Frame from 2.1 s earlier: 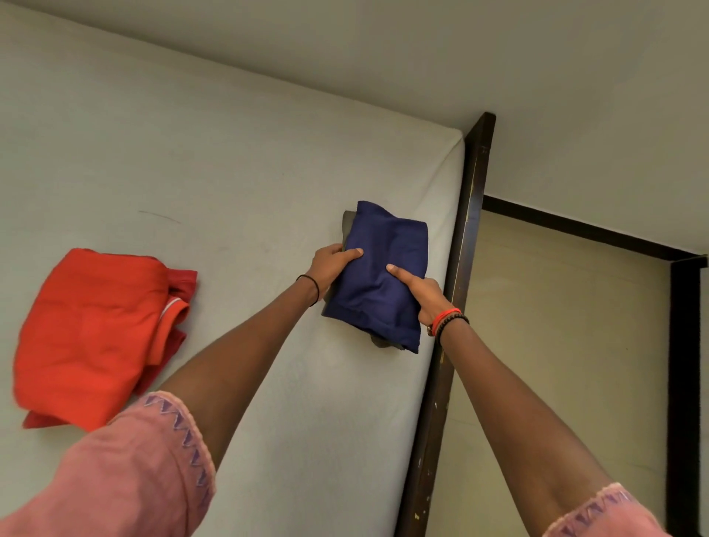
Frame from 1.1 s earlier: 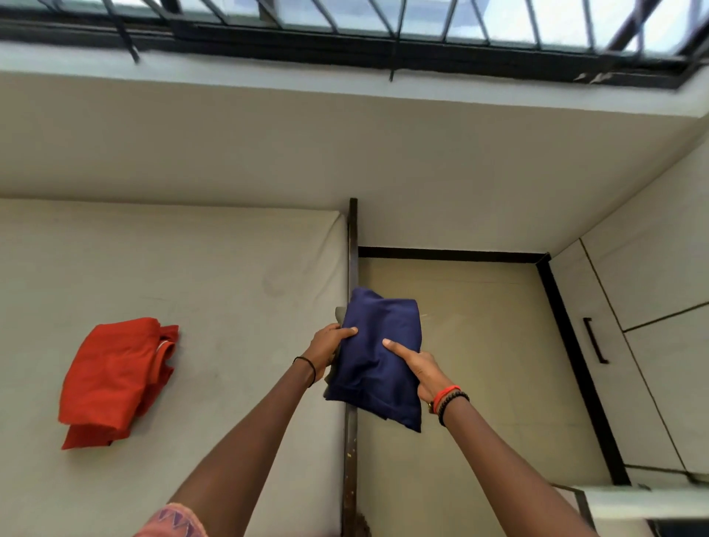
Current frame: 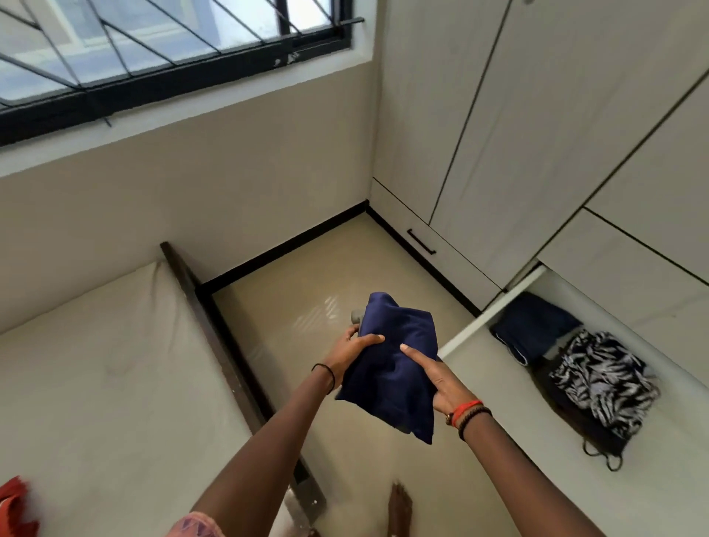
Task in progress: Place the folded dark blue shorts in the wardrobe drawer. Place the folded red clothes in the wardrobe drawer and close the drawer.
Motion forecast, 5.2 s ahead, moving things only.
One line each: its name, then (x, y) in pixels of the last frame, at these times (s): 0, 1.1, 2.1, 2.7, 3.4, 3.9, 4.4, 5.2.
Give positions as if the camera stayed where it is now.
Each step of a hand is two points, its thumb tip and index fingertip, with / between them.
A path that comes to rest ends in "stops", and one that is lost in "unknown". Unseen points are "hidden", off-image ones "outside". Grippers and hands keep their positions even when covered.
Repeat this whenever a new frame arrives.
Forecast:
folded dark blue shorts stack: (391, 365) (506, 378) (490, 373) (499, 365) stops
folded red clothes: (11, 514) (11, 514) (11, 514) (11, 514) (11, 514) (11, 514) (11, 514) outside
left hand: (386, 337)/(376, 329) (513, 358)/(505, 349) (485, 361)/(477, 348) (399, 334)/(388, 334) (149, 438)/(143, 440) outside outside outside
right hand: (398, 350)/(397, 356) (520, 365)/(511, 375) (506, 369)/(520, 375) (443, 334)/(453, 339) (213, 392)/(234, 387) (75, 473)/(110, 455) outside/(56, 474) outside

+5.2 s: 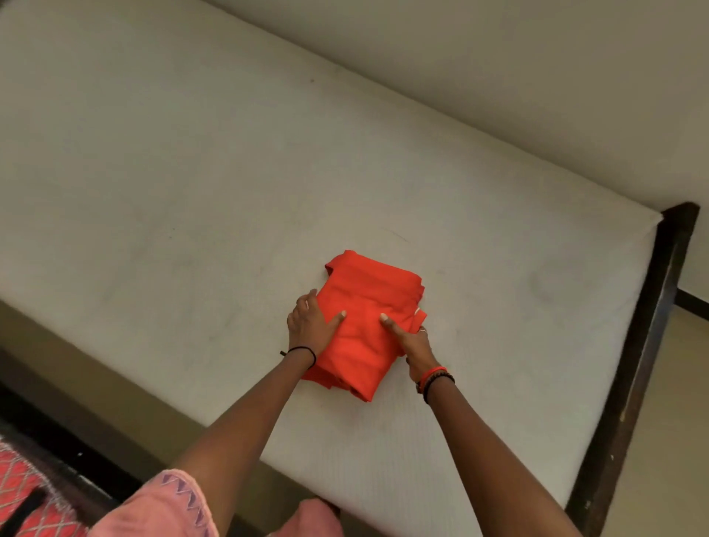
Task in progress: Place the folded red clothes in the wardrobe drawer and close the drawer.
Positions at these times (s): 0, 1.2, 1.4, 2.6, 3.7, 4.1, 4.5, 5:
folded red clothes: (366, 321) (374, 327) (400, 329) outside outside outside outside outside
left hand: (344, 310)/(312, 291) (361, 311)/(349, 308) (394, 314)/(379, 307) outside outside outside outside outside
right hand: (377, 314)/(394, 314) (395, 326)/(406, 322) (429, 332)/(438, 327) outside outside outside outside outside

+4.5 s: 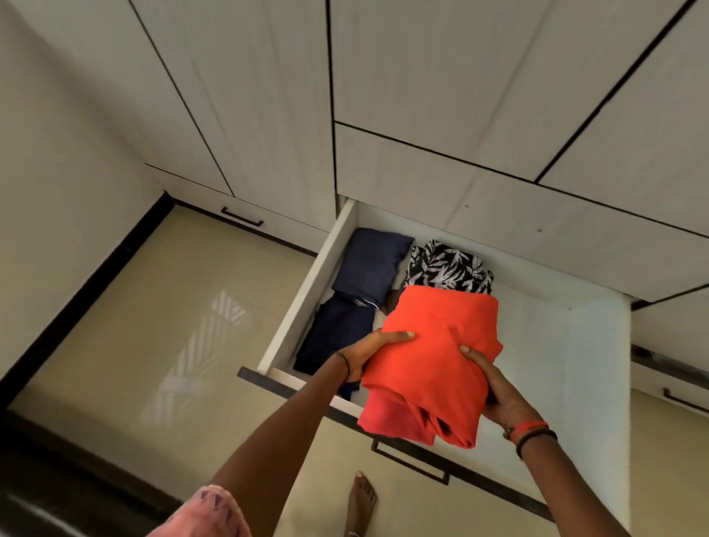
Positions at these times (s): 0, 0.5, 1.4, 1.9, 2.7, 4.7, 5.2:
folded red clothes: (433, 362) (443, 367) (419, 376) (422, 371) (422, 371) (422, 371) hidden
wide white wardrobe drawer: (471, 354) (471, 354) (471, 354) (471, 354) (452, 356) (468, 275) (467, 258)
left hand: (418, 337)/(415, 340) (428, 349)/(413, 345) (401, 373)/(380, 355) (393, 396)/(394, 398) (369, 422)/(378, 405) (394, 243)/(402, 262) (403, 213)/(427, 232)
right hand: (460, 353)/(455, 348) (462, 362)/(457, 354) (431, 372)/(441, 372) (430, 419)/(423, 414) (430, 453)/(426, 438) (498, 295)/(494, 296) (540, 264)/(505, 261)

